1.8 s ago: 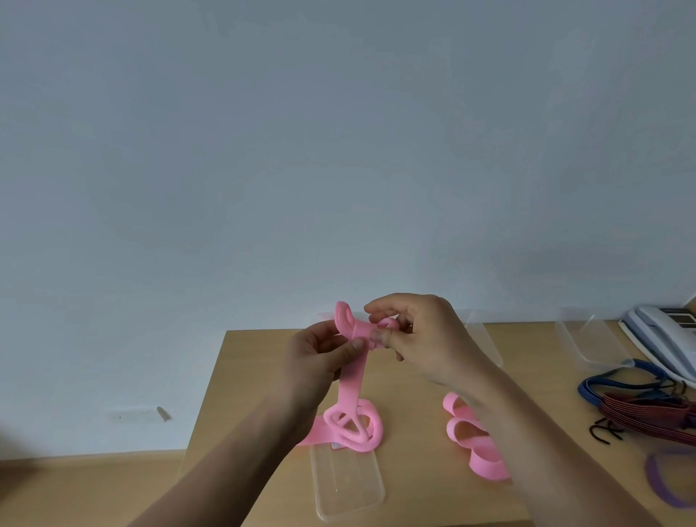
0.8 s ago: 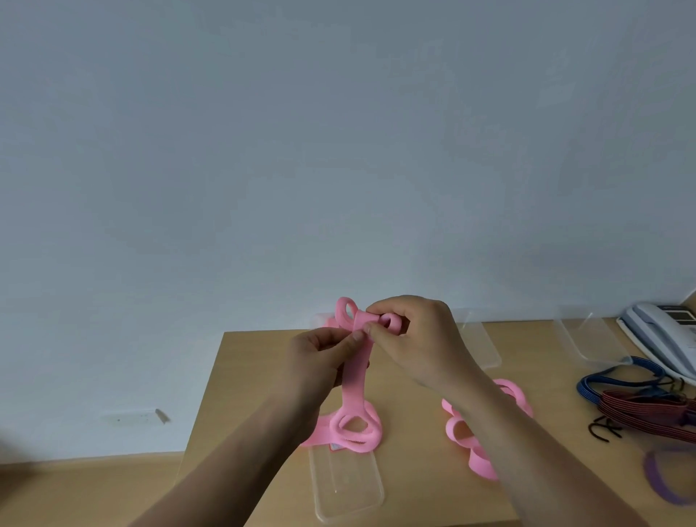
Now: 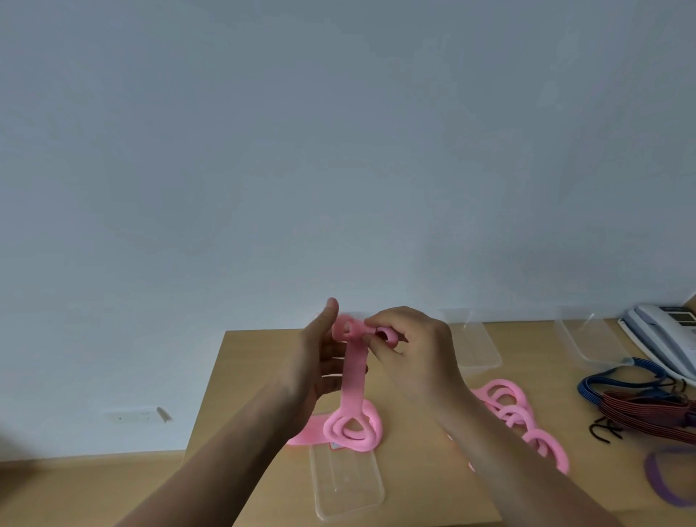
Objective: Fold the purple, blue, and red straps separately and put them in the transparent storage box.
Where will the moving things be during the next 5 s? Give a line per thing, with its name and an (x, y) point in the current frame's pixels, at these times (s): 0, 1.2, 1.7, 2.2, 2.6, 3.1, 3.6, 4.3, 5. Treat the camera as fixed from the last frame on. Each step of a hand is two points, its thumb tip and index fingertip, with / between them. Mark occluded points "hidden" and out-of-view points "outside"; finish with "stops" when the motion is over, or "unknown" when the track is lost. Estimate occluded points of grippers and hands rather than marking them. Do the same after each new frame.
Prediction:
pink figure-eight resistance band: (355, 367) (357, 361) (358, 361) (355, 363) (356, 378) (340, 371) (299, 388) (267, 418) (325, 363)
left hand: (337, 301)/(368, 337) (366, 336)/(368, 350) (357, 326)/(372, 350) (352, 344)/(368, 355) (356, 369)/(368, 373) (342, 354)/(354, 365) (303, 368)/(327, 364) (274, 433)/(287, 404) (312, 364)/(310, 357)
right hand: (370, 334)/(366, 324) (373, 326)/(369, 310) (373, 331)/(371, 320) (374, 331)/(368, 309) (369, 355)/(361, 348) (352, 353)/(350, 336) (320, 373)/(311, 368) (271, 421)/(274, 402) (326, 379)/(324, 358)

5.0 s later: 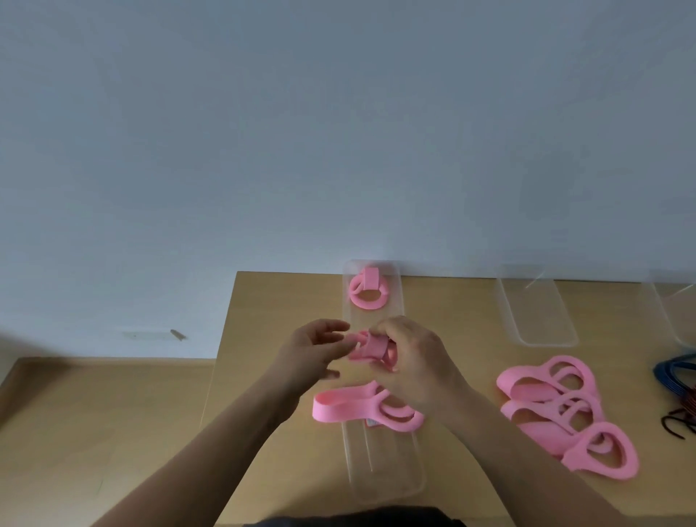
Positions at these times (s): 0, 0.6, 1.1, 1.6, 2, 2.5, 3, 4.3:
pink figure-eight resistance band: (373, 348) (366, 301) (374, 308) stops
pink figure-eight resistance band: (365, 405) (365, 405) (365, 405) (374, 402) (362, 402) (389, 475) (428, 435) (449, 432)
left hand: (354, 344)/(349, 329) (354, 334)/(340, 307) (342, 360)/(331, 335) (351, 405)/(348, 375) (351, 400)/(357, 371) (411, 406)/(425, 411) (462, 423)/(456, 384) (487, 383)/(488, 366)
right hand: (372, 364)/(371, 338) (372, 316)/(374, 301) (400, 341)/(407, 326) (418, 395)/(419, 391) (393, 376)/(386, 364) (496, 399)/(494, 394) (483, 384)/(482, 399) (503, 357)/(499, 357)

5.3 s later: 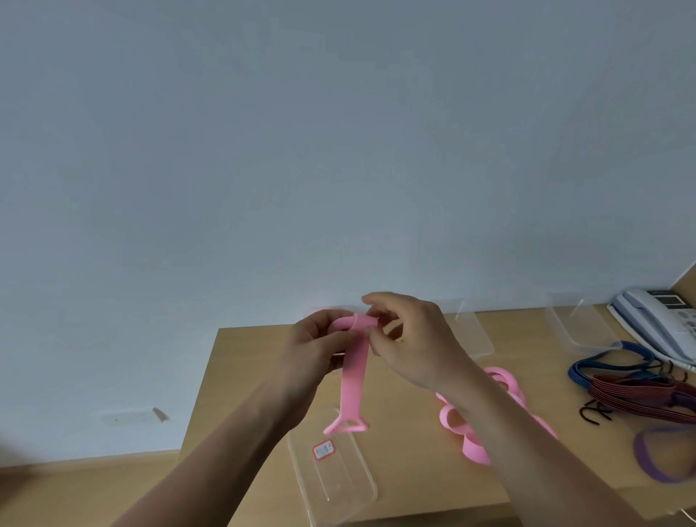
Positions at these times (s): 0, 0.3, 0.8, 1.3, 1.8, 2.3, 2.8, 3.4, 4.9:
left hand: (361, 332)/(367, 322) (359, 332)/(358, 321) (355, 336)/(366, 332) (353, 346)/(359, 327) (354, 348)/(360, 345) (350, 324)/(369, 336) (351, 348)/(365, 339) (361, 353)/(359, 348) (350, 369)/(359, 369)
right hand: (370, 325)/(356, 304) (366, 323)/(354, 322) (373, 331)/(363, 318) (374, 333)/(363, 323) (366, 341)/(357, 330) (373, 336)/(361, 324) (365, 343)/(349, 332) (368, 341)/(360, 324) (359, 352)/(350, 333)

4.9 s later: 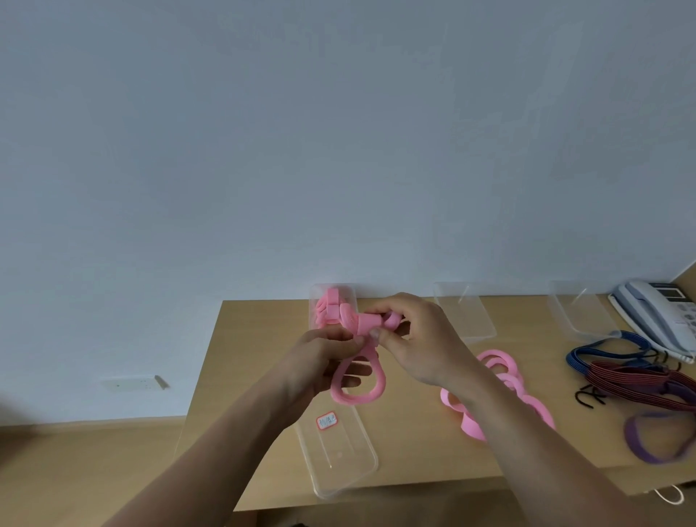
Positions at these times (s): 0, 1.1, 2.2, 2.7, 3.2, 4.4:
pink figure-eight resistance band: (364, 346) (297, 400) (329, 326) (329, 331) (335, 329) (335, 329)
left hand: (363, 343)/(371, 345) (282, 410)/(308, 371) (308, 334)/(306, 331) (308, 338)/(306, 333) (332, 365)/(332, 349) (514, 416)/(495, 387)
right hand: (372, 328)/(364, 308) (290, 401)/(289, 389) (332, 331)/(331, 318) (330, 332)/(323, 323) (368, 389)/(372, 364) (545, 389)/(537, 379)

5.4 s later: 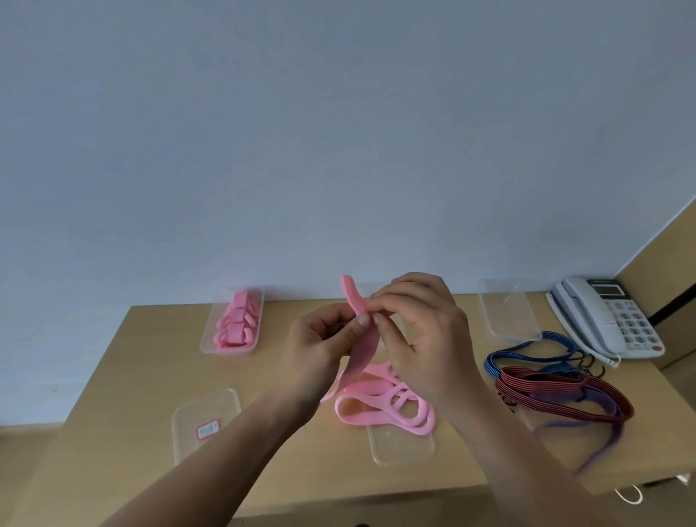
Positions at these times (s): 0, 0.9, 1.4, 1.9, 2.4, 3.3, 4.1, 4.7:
pink figure-eight resistance band: (362, 337) (332, 373) (338, 367) (330, 391) (330, 368) (327, 387) (335, 377) (332, 379)
left hand: (366, 316)/(377, 323) (344, 334)/(356, 337) (338, 356)/(356, 335) (335, 365)/(339, 324) (333, 340)/(347, 355) (336, 358)/(348, 351) (340, 352)/(354, 344) (340, 349)/(348, 365)
right hand: (383, 307)/(375, 303) (353, 327)/(350, 320) (352, 341)/(342, 336) (347, 345)/(334, 340) (355, 339)/(350, 331) (342, 350)/(339, 342) (356, 342)/(345, 332) (356, 346)/(348, 334)

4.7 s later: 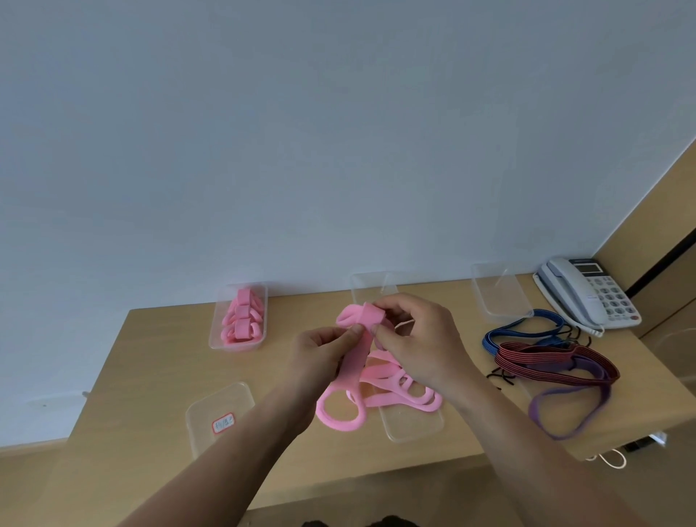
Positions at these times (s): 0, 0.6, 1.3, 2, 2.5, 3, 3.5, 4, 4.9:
pink figure-eight resistance band: (353, 356) (349, 359) (357, 361) (327, 375) (333, 366) (369, 329) (369, 286) (370, 290) (384, 289)
pink figure-eight resistance band: (397, 394) (397, 394) (397, 394) (397, 394) (397, 394) (397, 394) (397, 394) (397, 394) (400, 376)
left hand: (359, 328)/(368, 343) (357, 327)/(367, 339) (366, 341)/(374, 351) (330, 371)/(345, 353) (332, 376)/(336, 351) (361, 340)/(363, 323) (359, 313)/(357, 315) (357, 315)/(357, 315) (381, 371)/(372, 341)
right hand: (375, 323)/(368, 312) (369, 333)/(363, 320) (368, 341)/(362, 326) (335, 359)/(323, 343) (335, 369)/(340, 368) (367, 343)/(371, 328) (380, 301)/(376, 288) (376, 298)/(370, 282) (412, 338)/(402, 332)

